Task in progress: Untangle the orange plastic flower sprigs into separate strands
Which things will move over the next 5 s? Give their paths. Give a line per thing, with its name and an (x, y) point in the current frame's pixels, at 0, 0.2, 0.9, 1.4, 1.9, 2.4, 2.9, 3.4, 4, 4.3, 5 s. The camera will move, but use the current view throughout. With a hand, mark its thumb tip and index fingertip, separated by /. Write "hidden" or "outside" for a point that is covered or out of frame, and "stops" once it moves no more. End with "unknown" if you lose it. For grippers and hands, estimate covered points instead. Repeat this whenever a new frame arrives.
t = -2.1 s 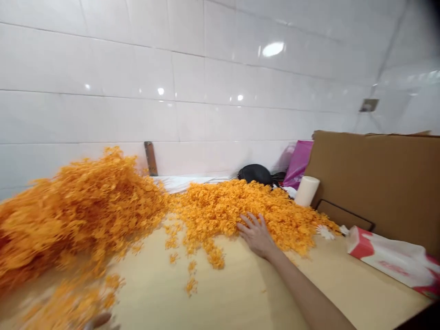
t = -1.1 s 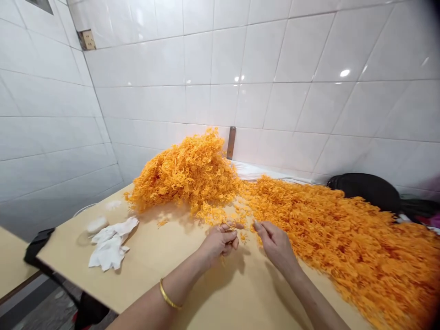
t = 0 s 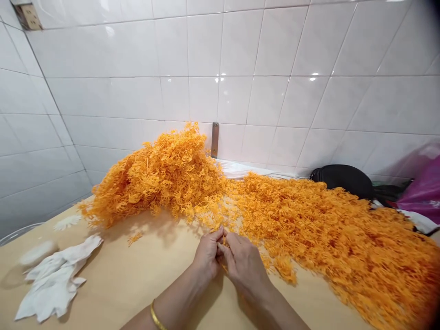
orange plastic flower sprig: (223, 238) (223, 235) (212, 249) (217, 234) (223, 243) (230, 245) (222, 247) (199, 247) (204, 232) (231, 269) (277, 328)
left hand: (223, 226)/(220, 238) (223, 221)/(219, 234) (213, 220)/(212, 232) (226, 224)/(227, 238) (237, 242)/(231, 246) (239, 243)/(235, 239) (232, 235)/(225, 238) (219, 227)/(212, 220) (203, 214)/(212, 220) (222, 244)/(231, 265) (237, 299)/(252, 301)
right hand: (225, 243)/(225, 252) (224, 248)/(225, 261) (246, 241)/(238, 239) (251, 221)/(247, 215) (232, 234)/(231, 234) (231, 233)/(232, 238) (263, 208)/(266, 223) (268, 259)/(269, 262) (241, 241)/(235, 237) (285, 285)/(268, 263) outside

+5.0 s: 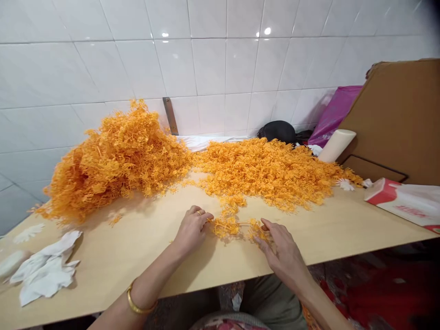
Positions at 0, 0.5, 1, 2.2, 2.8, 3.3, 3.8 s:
orange plastic flower sprig: (230, 227) (224, 231) (222, 226) (206, 211) (202, 209) (190, 212) (211, 216)
left hand: (206, 224)/(216, 221) (194, 204)/(200, 201) (216, 213)/(216, 223) (211, 205)/(211, 208) (199, 195)/(198, 197) (183, 178)/(188, 185) (204, 192)/(205, 196)
right hand: (260, 238)/(259, 223) (257, 234)/(255, 228) (244, 235)/(238, 224) (205, 188)/(207, 190) (199, 194)/(205, 198) (200, 190)/(206, 197) (203, 186)/(204, 193)

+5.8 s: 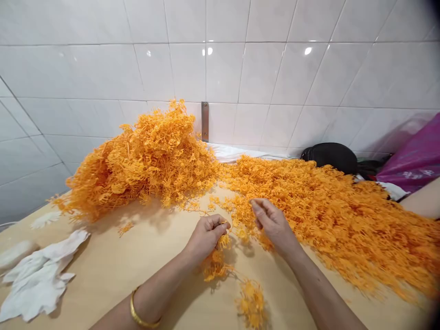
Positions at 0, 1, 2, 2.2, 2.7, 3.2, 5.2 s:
orange plastic flower sprig: (227, 268) (228, 263) (235, 268) (234, 269) (234, 262) (221, 272) (267, 329)
left hand: (231, 225)/(230, 233) (238, 225)/(228, 238) (231, 219)/(225, 226) (231, 219)/(222, 232) (224, 211)/(219, 224) (221, 212)/(218, 223) (214, 285)/(219, 287)
right hand: (251, 207)/(249, 207) (243, 213)/(239, 213) (228, 224)/(233, 235) (243, 213)/(249, 227) (233, 219)/(231, 223) (272, 203)/(271, 208) outside

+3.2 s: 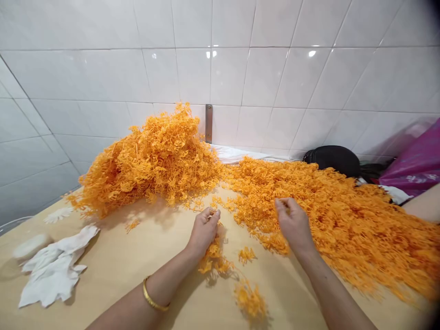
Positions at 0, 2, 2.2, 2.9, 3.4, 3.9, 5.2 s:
orange plastic flower sprig: (223, 266) (267, 320) (269, 320) outside (265, 314) (281, 312) outside
left hand: (224, 210)/(221, 220) (217, 278)/(222, 280) (223, 298)/(233, 284) outside (246, 306)/(255, 311) (272, 317)/(280, 319) (282, 299)/(276, 297)
right hand: (273, 202)/(272, 207) outside outside outside/(272, 325) outside/(269, 318) (293, 327)/(287, 329) (326, 316)/(312, 312)

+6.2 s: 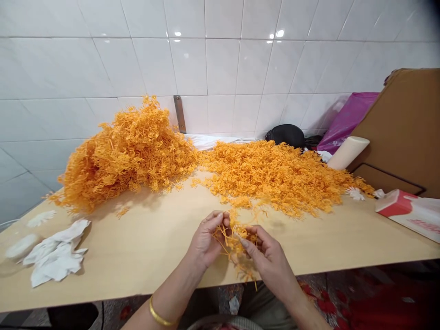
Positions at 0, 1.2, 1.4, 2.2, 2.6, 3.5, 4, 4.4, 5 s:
orange plastic flower sprig: (237, 244) (211, 229) (216, 227) (192, 221) (198, 214) (207, 211) (203, 211) (207, 207) (197, 190)
left hand: (224, 214)/(225, 215) (211, 214)/(208, 219) (214, 214)/(212, 219) (192, 200)/(190, 206) (200, 197)/(197, 203) (205, 197)/(202, 206) (200, 195)/(200, 202) (202, 195)/(205, 204) (191, 196)/(192, 187)

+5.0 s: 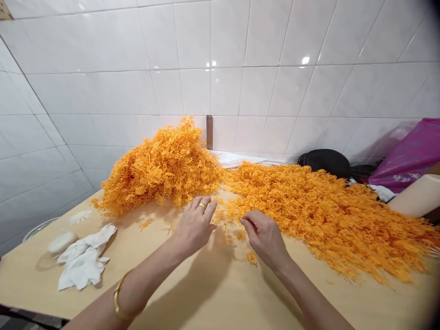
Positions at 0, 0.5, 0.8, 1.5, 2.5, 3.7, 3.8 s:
orange plastic flower sprig: (223, 218) (215, 254) (226, 268) (231, 274) (222, 263) (215, 260) (217, 259)
left hand: (217, 224)/(219, 213) (240, 267)/(242, 274) (241, 271)/(242, 278) (259, 291)/(256, 293) (250, 275)/(246, 285) (255, 262)/(249, 270) (256, 261)/(251, 271)
right hand: (244, 220)/(245, 229) (251, 302)/(235, 279) (281, 284)/(272, 266) (249, 278)/(248, 283) (315, 238)/(317, 249) (297, 253)/(291, 247) unknown

